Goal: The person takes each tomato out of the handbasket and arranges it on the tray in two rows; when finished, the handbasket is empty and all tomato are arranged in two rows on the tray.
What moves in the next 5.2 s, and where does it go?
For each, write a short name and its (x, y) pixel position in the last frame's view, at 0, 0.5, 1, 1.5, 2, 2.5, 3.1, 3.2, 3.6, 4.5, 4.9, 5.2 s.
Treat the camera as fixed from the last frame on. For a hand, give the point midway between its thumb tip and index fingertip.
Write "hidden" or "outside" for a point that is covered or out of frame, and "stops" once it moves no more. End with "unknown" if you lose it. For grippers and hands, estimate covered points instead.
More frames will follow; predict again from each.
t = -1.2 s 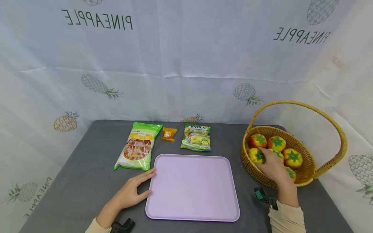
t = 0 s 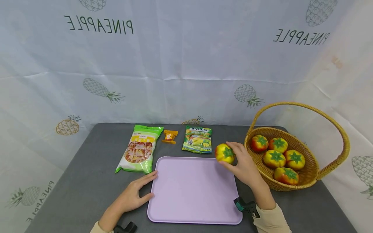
yellow-red tomato: (224, 154) (193, 162) (176, 163) stops
yellow-red tomato: (274, 159) (274, 159) (274, 159) (274, 159) (274, 159) (274, 159) (274, 159) (274, 159) (274, 159) (272, 157) (271, 154) (270, 149)
right hand: (224, 155) (189, 163) (173, 162) (171, 161) (176, 158) (212, 149) (262, 143) (269, 145) (275, 152) (277, 159) (274, 154) (272, 149)

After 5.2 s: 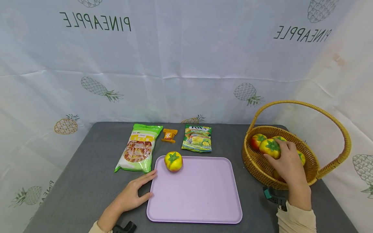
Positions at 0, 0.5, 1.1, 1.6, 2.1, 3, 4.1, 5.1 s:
yellow-red tomato: (270, 149) (248, 145) (209, 159) (197, 160) stops
right hand: (273, 148) (249, 146) (208, 159) (196, 161) (196, 162) (204, 159) (281, 160) (283, 172)

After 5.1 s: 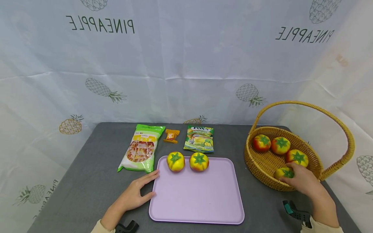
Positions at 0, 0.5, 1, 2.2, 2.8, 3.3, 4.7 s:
yellow-red tomato: (286, 175) (284, 172) (274, 156) (223, 159) (220, 163) stops
right hand: (285, 173) (285, 169) (276, 154) (222, 159) (217, 162) (217, 161) (263, 135)

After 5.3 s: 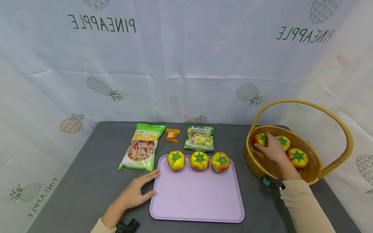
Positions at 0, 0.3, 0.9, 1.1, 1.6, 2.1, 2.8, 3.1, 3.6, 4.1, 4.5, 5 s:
red-yellow tomato: (261, 141) (260, 141) (260, 142) (262, 141) (252, 143) (218, 157) (177, 180) (173, 187) stops
right hand: (262, 139) (264, 140) (264, 141) (265, 140) (253, 142) (216, 157) (174, 181) (170, 187) (169, 187) (167, 187) (168, 186) (182, 175)

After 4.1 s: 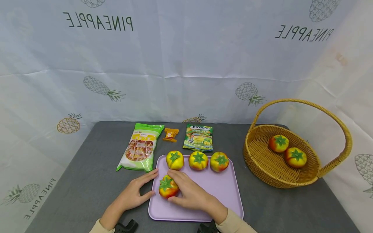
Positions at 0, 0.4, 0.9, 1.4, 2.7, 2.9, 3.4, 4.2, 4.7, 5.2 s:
red-yellow tomato: (279, 144) (279, 144) (279, 144) (279, 144) (278, 143) (278, 143) (276, 139) (257, 141) (228, 158) (206, 172)
right hand: (166, 188) (167, 186) (181, 175) (227, 150) (281, 138) (282, 141) (277, 136) (260, 140) (230, 159) (206, 174)

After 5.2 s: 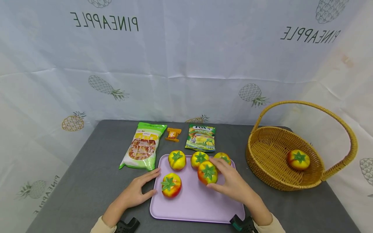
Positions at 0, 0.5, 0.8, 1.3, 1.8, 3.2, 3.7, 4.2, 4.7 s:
red-yellow tomato: (208, 173) (199, 184) (198, 186) (198, 186) (197, 186) (201, 186) stops
right hand: (208, 174) (198, 184) (197, 186) (197, 187) (197, 186) (211, 173) (251, 156) (291, 146) (300, 148)

